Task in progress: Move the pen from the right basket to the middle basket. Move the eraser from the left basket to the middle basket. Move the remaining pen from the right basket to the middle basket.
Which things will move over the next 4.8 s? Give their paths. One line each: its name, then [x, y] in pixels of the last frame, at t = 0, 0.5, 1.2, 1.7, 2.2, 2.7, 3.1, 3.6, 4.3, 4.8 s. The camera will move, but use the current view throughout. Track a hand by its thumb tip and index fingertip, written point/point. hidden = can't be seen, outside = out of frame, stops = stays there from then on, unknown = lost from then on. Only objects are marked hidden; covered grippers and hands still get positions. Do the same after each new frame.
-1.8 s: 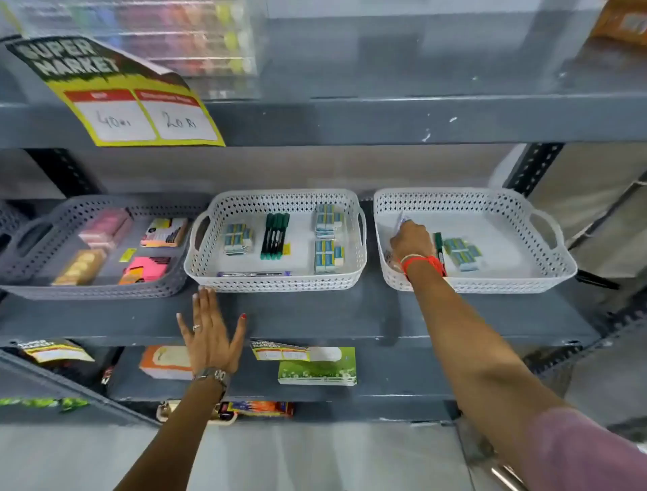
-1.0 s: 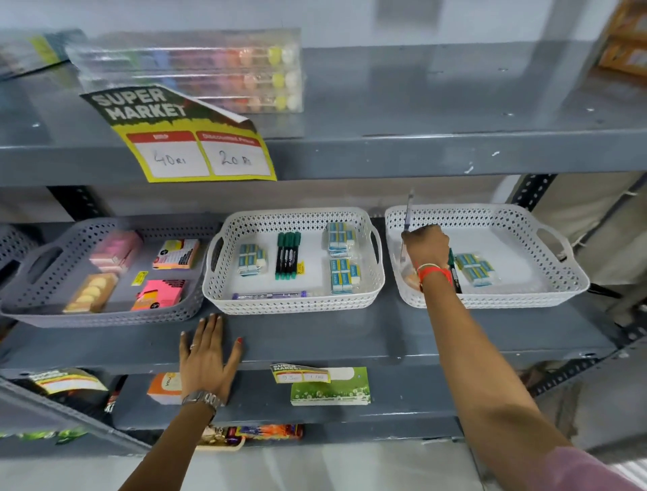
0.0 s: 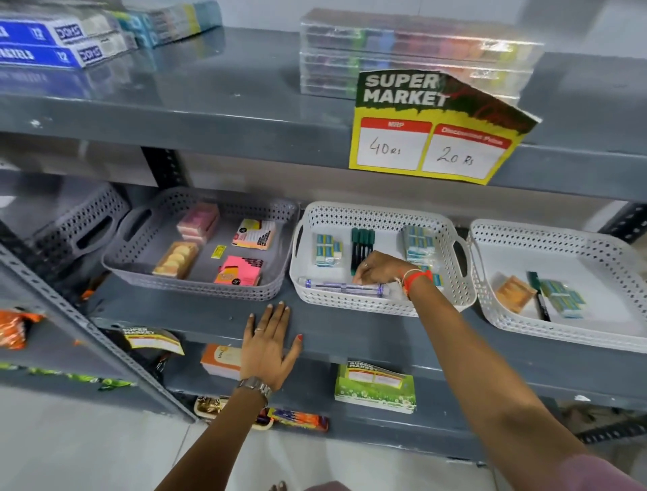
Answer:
orange eraser pack: [515, 294] [515, 294] [515, 294] [456, 258] [398, 223] [197, 236] [169, 245] [177, 251] stops
blue-green striped eraser pack: [562, 298] [562, 298] [562, 298] [562, 298] [562, 298] [562, 298] [562, 298] [562, 298] [551, 292] [548, 290]
left hand: [295, 328]/[283, 321] [298, 335]/[286, 319] [298, 336]/[285, 315] [303, 332]/[284, 311] [224, 330]/[214, 314] [176, 326]/[172, 314] [176, 325]/[174, 310] [267, 337]/[273, 324] [326, 348]/[321, 327] [326, 348]/[320, 326]
right hand: [362, 282]/[357, 282] [368, 276]/[360, 278] [491, 256]/[490, 247] [505, 289]/[531, 277] [379, 231]/[393, 235] [182, 246]/[204, 240] [153, 251]/[173, 245] [372, 241]/[376, 231] [549, 293]/[564, 295] [551, 293]/[562, 296]

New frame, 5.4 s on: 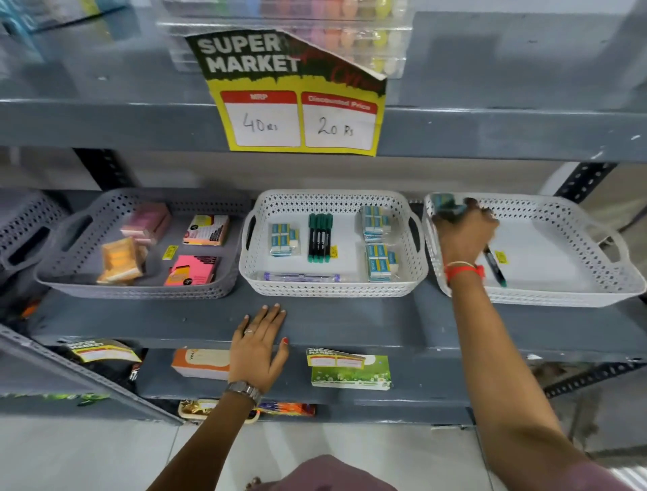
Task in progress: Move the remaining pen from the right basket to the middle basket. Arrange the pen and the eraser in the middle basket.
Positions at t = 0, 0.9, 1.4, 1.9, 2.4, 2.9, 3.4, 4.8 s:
blue-green striped eraser pack: [447, 208] [281, 234] stops
green-capped black pen: [494, 265] [494, 265] [485, 241] [473, 215] [339, 235] [331, 235] stops
left hand: [284, 340]/[282, 319] [283, 342]/[284, 321] [284, 339]/[282, 315] [285, 338]/[281, 315] [284, 331]/[285, 322] [279, 332]/[283, 311] [327, 217]/[334, 235] [319, 230]/[320, 258]
right hand: [435, 216]/[460, 209] [292, 219]/[311, 216] [491, 246]/[497, 244] [484, 232]/[482, 226] [344, 241]/[345, 244] [346, 235]/[347, 238] [370, 230]/[368, 230] [340, 242]/[332, 240]

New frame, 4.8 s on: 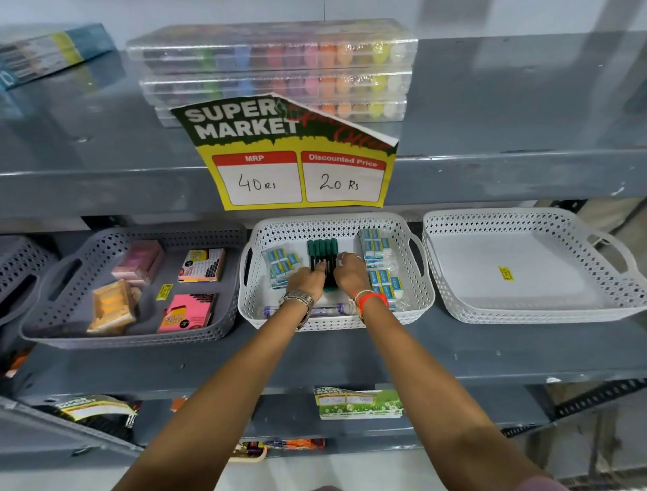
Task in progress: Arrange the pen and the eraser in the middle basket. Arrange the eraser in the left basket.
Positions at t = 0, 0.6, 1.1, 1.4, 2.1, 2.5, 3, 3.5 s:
left hand: [319, 260]/[322, 289] [257, 241]/[268, 261] [257, 239]/[272, 265] [270, 241]/[270, 260] [296, 275]/[272, 283] [259, 252]/[256, 284] [75, 274]/[92, 284] [74, 265]/[106, 292]
right hand: [342, 270]/[333, 268] [303, 267]/[295, 269] [299, 270]/[294, 278] [322, 265]/[318, 265] [342, 299]/[339, 300] [322, 275]/[308, 271] [141, 310]/[134, 317] [112, 319]/[109, 327]

